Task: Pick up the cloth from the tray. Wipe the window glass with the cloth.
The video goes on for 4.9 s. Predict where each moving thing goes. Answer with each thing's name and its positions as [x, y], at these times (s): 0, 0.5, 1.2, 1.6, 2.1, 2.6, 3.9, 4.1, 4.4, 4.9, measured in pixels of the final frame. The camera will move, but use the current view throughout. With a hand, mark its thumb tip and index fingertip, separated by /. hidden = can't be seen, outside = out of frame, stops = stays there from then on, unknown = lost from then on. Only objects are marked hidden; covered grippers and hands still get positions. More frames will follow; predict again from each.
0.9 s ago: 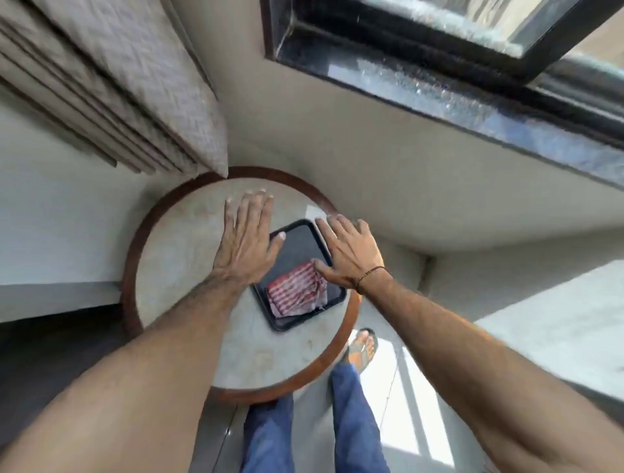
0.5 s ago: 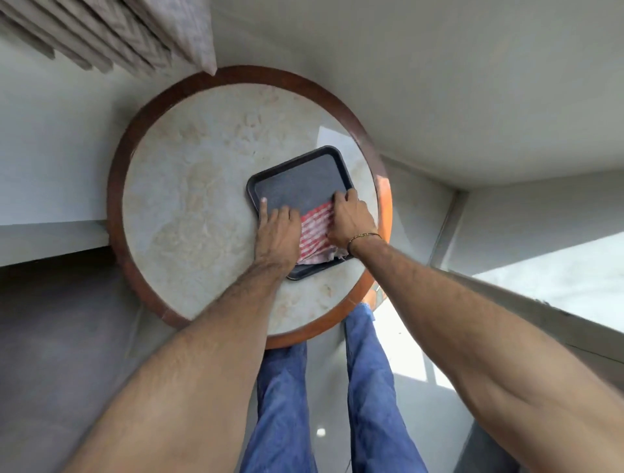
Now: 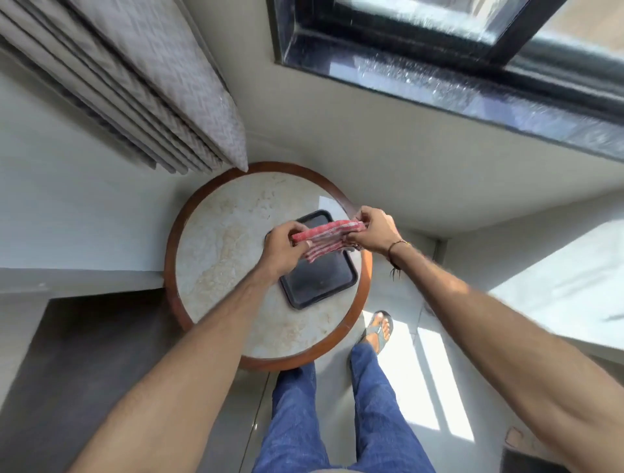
left hand: [308, 241]/[310, 232] outside unknown
right hand: [352, 235]/[357, 226] outside unknown

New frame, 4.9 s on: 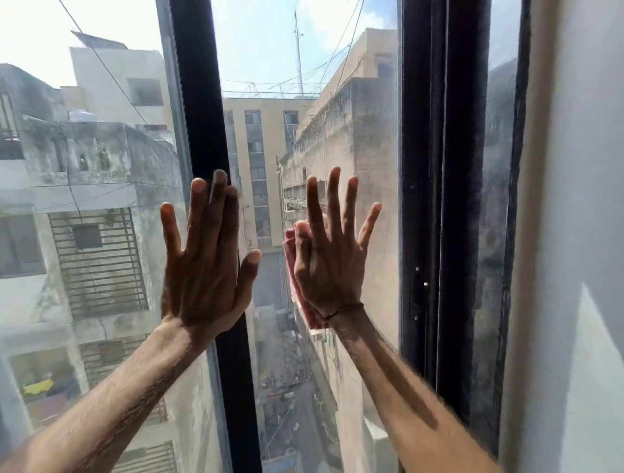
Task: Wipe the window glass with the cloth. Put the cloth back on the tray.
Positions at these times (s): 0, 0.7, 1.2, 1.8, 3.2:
red and white checked cloth: [297, 276] [348, 296] [326, 315] [352, 261] outside
left hand: [253, 244]/[226, 184] [258, 245]/[226, 185] [264, 246]/[228, 185] [265, 248]/[227, 187] outside
right hand: [301, 223]/[316, 179] [361, 229]/[385, 193] [329, 262]/[352, 221] [379, 203]/[410, 175] outside

